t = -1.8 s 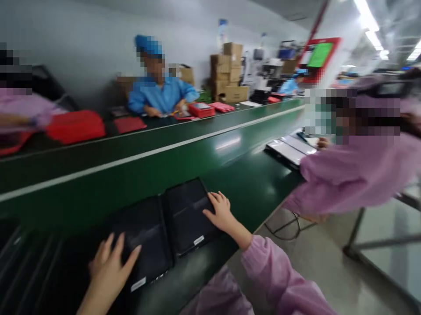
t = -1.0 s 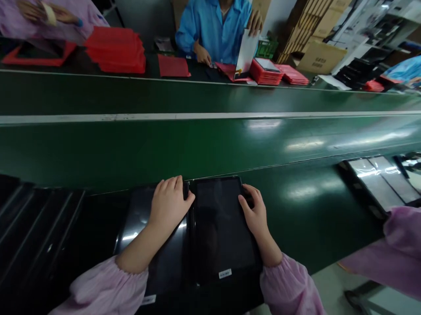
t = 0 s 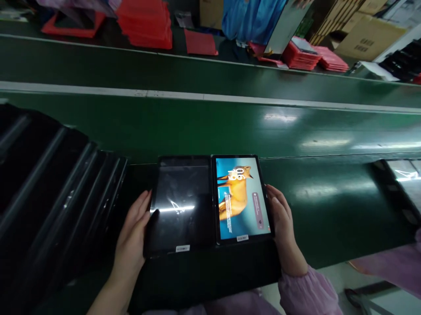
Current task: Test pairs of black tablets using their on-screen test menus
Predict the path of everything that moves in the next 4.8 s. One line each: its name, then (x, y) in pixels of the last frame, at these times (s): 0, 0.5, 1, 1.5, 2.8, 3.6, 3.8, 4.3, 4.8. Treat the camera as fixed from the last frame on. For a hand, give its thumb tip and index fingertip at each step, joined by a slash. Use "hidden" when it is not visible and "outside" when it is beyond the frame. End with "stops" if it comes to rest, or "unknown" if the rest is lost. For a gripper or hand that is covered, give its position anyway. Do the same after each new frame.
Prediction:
left hand: (151, 205)/(146, 192) (150, 191)/(149, 176) (157, 167)/(146, 156) (146, 194)/(145, 182) (157, 218)/(136, 191) (166, 219)/(133, 191) (168, 231)/(137, 196) (171, 224)/(142, 192) (153, 197)/(142, 177)
right hand: (270, 195)/(264, 187) (226, 197)/(221, 196) (252, 187)/(245, 192) (239, 198)/(240, 210) (253, 204)/(260, 224) (257, 199)/(259, 217) (259, 198)/(260, 215) (261, 195)/(262, 211) (262, 196)/(263, 212)

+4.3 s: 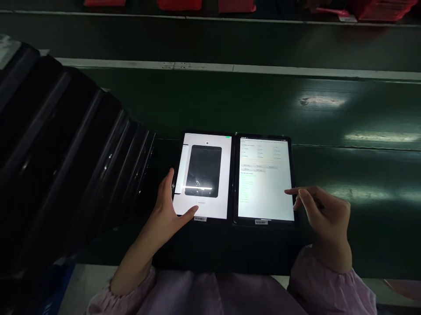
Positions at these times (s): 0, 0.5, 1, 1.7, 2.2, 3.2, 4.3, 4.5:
left hand: (193, 200)/(169, 167) (179, 172)/(170, 153) (179, 174)/(171, 156) (190, 211)/(168, 173) (183, 188)/(163, 157) (177, 199)/(166, 165) (169, 175)/(169, 168) (169, 172)/(168, 171)
right hand: (297, 186)/(294, 204) (299, 187)/(296, 207) (295, 191)/(293, 210) (280, 221)/(276, 234) (282, 227)/(283, 247) (263, 218)/(259, 236) (293, 167)/(294, 189) (287, 171)/(280, 185)

